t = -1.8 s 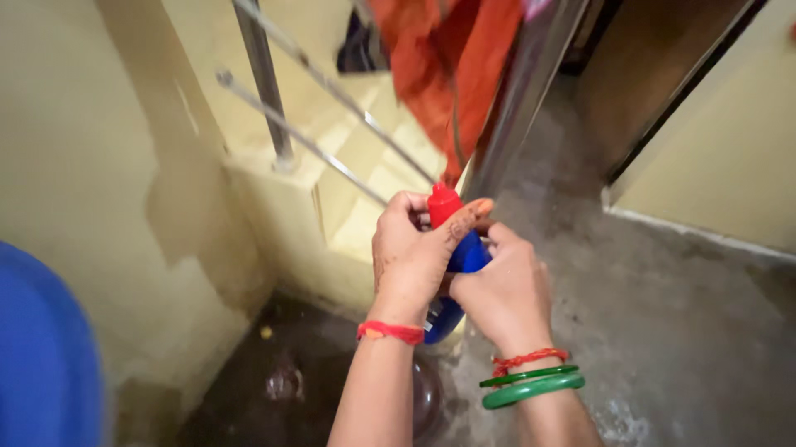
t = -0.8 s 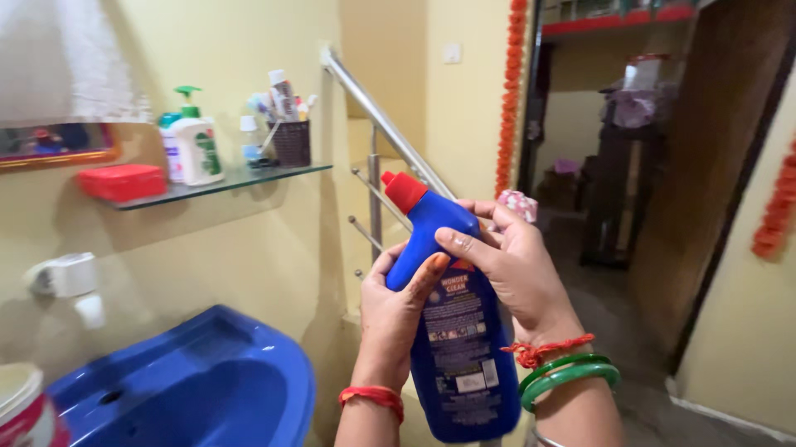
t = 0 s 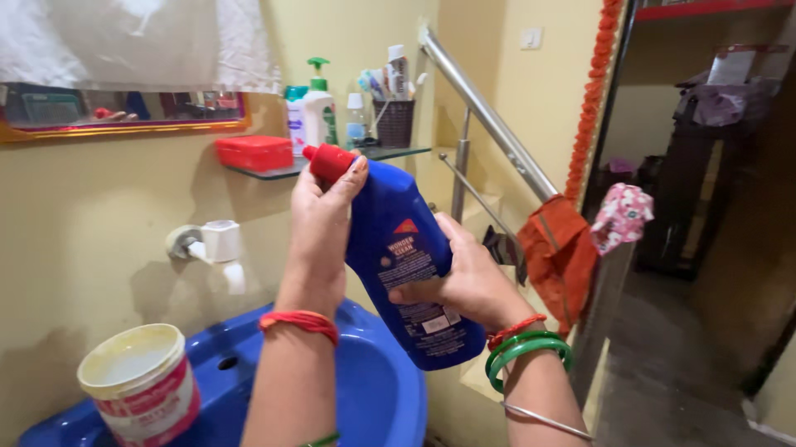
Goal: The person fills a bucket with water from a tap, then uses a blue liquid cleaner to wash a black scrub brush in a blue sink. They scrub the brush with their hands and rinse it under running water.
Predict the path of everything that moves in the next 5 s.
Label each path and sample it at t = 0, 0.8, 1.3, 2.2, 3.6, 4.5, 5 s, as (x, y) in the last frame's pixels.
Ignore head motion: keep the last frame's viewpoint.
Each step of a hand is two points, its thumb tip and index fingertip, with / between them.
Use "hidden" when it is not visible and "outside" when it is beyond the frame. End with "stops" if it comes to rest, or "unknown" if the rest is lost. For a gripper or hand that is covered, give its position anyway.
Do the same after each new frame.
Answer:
blue cleaner bottle: (408, 263) (312, 256) (287, 250) (267, 244) (286, 225) (284, 228) (291, 224)
red bottle cap: (330, 163) (239, 172) (233, 175) (233, 192) (222, 198) stops
left hand: (361, 154)/(354, 147) (244, 173)/(248, 160) (220, 161)/(238, 148) (227, 167)/(234, 198) (219, 170)/(226, 190) stops
right hand: (396, 301)/(405, 228) (301, 286)/(324, 229) (271, 269)/(298, 213) (248, 268)/(281, 217) (282, 231)/(273, 203) (281, 230)/(269, 205) (289, 221)/(277, 198)

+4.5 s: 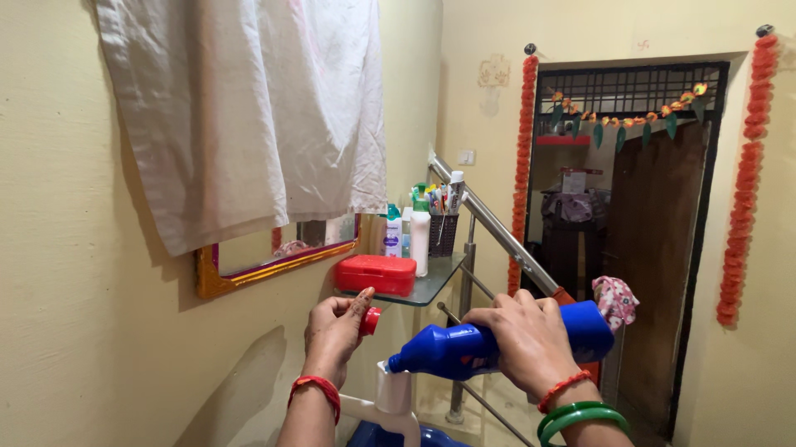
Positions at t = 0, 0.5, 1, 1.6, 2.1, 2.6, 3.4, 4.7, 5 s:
blue cleaner bottle: (498, 345) (489, 338) (487, 338) (495, 349) (504, 362) (512, 365) (511, 382) (520, 427) (542, 443)
red bottle cap: (369, 320) (368, 324) (370, 327) (372, 328) (385, 324) (391, 321) (392, 322) (441, 309) (467, 322)
left hand: (372, 289)/(364, 311) (372, 294)/(365, 315) (373, 297)/(366, 317) (376, 297)/(368, 318) (390, 294)/(377, 309) (397, 292)/(384, 308) (397, 294)/(384, 309) (454, 304)/(440, 292) (481, 318)/(467, 298)
right hand: (493, 348)/(464, 321) (486, 336)/(457, 312) (487, 336)/(456, 314) (495, 347)/(468, 325) (512, 365)/(480, 334) (525, 385)/(491, 336) (528, 406)/(496, 355) outside/(516, 380) outside/(536, 406)

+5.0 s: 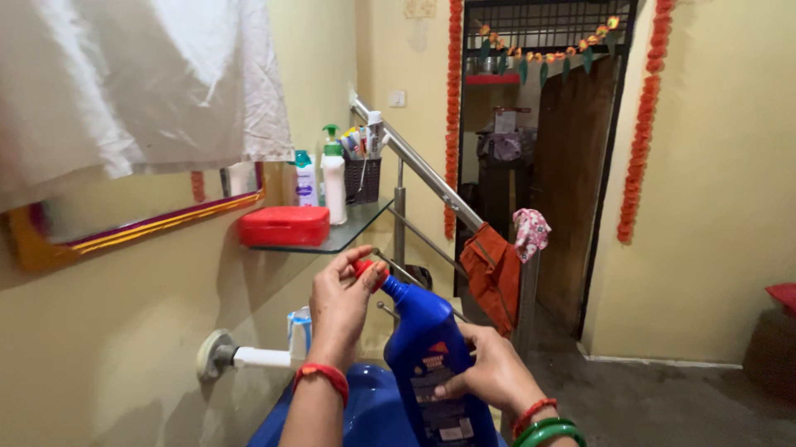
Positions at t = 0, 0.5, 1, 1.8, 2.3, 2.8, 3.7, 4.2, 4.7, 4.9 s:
blue cleaner bottle: (435, 372) (487, 375) (604, 376) (710, 379) (755, 385) (779, 384) (732, 371) (711, 366) (655, 335) (637, 327)
red bottle cap: (369, 271) (446, 275) (575, 275) (677, 271) (753, 286) (753, 275) (743, 276) (692, 276) (626, 259) (625, 258)
left hand: (381, 266)/(371, 248) (477, 262)/(446, 252) (599, 256)/(583, 259) (674, 288)/(634, 275) (768, 261)/(746, 283) (752, 289)/(713, 277) (756, 274)/(731, 267) (732, 272)/(689, 271) (637, 251)/(607, 243) (636, 249)/(605, 235)
right hand: (440, 397)/(434, 342) (506, 398)/(494, 346) (640, 397)/(618, 346) (761, 399)/(731, 346) outside/(782, 359) outside (788, 393)/(765, 346) (761, 383)/(733, 341) (681, 338)/(668, 311) (663, 332)/(653, 307)

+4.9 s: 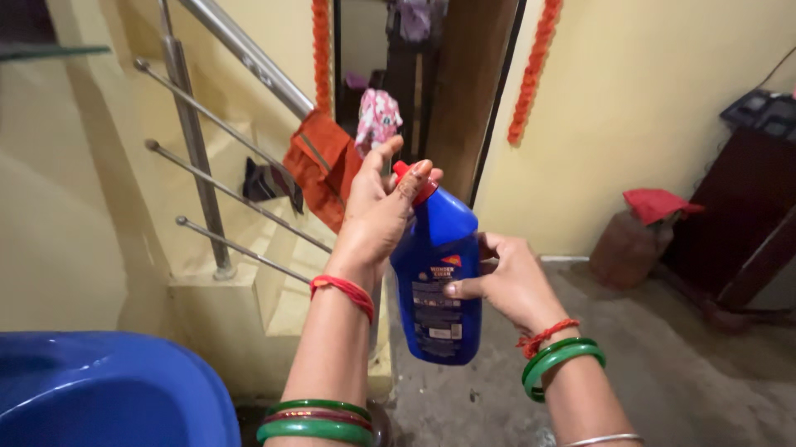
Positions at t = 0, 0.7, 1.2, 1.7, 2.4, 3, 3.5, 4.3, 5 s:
blue cleaner bottle: (438, 278) (395, 305) (357, 364) (354, 386) (364, 409) stops
red bottle cap: (415, 183) (382, 267) (354, 355) (344, 375) (359, 396) stops
left hand: (423, 169)/(398, 143) (400, 308)/(378, 279) (356, 378)/(341, 353) (342, 401)/(336, 375) (340, 377)/(322, 379) (334, 226)/(332, 228) (52, 280)/(85, 276) outside outside
right hand: (452, 295)/(451, 256) (410, 314)/(406, 286) (366, 372)/(360, 359) (365, 389)/(356, 375) (374, 313)/(371, 316) (369, 216)/(357, 216) (97, 250)/(93, 241) outside outside

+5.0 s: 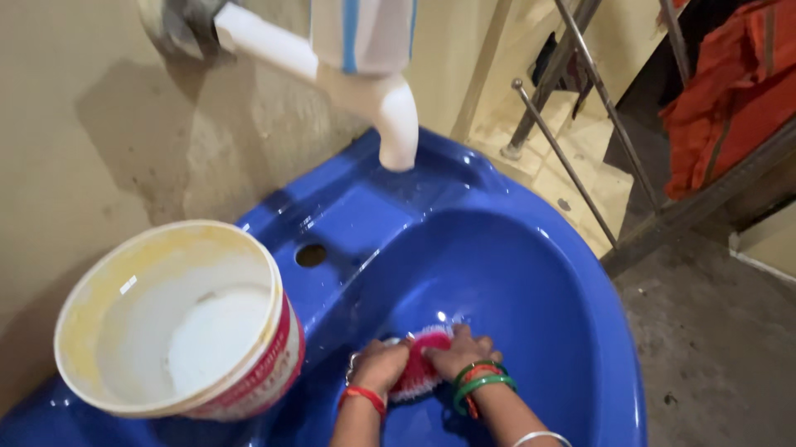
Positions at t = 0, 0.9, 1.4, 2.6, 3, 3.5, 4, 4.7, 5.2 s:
black scrub brush with red and white bristles: (420, 361) (470, 343) hidden hidden hidden hidden hidden hidden hidden
left hand: (409, 337)/(388, 348) (442, 276)/(458, 302) (588, 118)/(617, 191) (283, 68)/(287, 32) (283, 53)/(293, 17) (270, 54)/(275, 7) (245, 48)/(277, 26) (249, 44)/(293, 19) (256, 44)/(290, 9)
right hand: (426, 356)/(460, 328) (495, 242)/(479, 241) outside outside outside outside (270, 16)/outside outside (209, 14)/outside

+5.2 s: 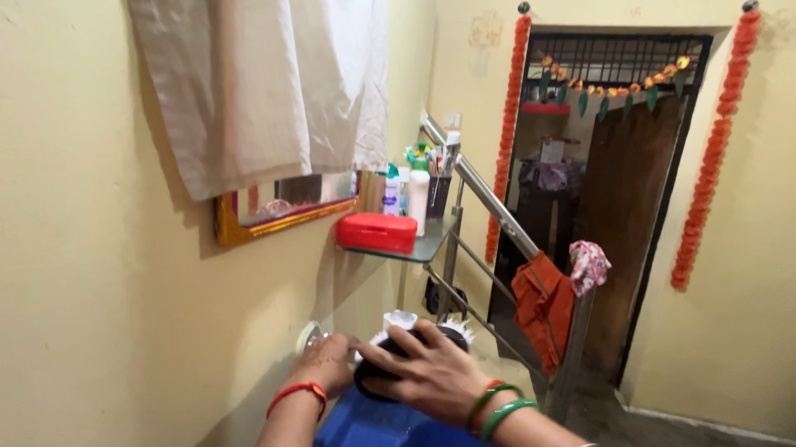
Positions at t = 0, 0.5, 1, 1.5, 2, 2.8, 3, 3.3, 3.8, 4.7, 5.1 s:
black scrub brush with red and white bristles: (408, 358) (452, 339) (404, 345) (413, 354) (414, 347) (451, 315) (440, 344) (437, 364) (433, 354) (434, 358) (442, 353)
left hand: (351, 369)/(359, 347) (344, 366)/(357, 351) (353, 366)/(351, 360) (340, 372)/(354, 354) (342, 367)/(355, 354) (416, 351)/(393, 317) (402, 356)/(388, 313) (397, 331)/(384, 321) (387, 320)/(392, 311) (424, 325)/(394, 312) (410, 336)/(394, 316)
right hand: (396, 385)/(366, 380) (453, 363)/(421, 362) (398, 375)/(365, 348) (402, 383)/(368, 362) (411, 384)/(372, 349) (442, 340)/(423, 291) (423, 332)/(424, 294) (435, 326)/(424, 327) (439, 315)/(427, 313) (439, 321)/(428, 334) (441, 310)/(429, 324)

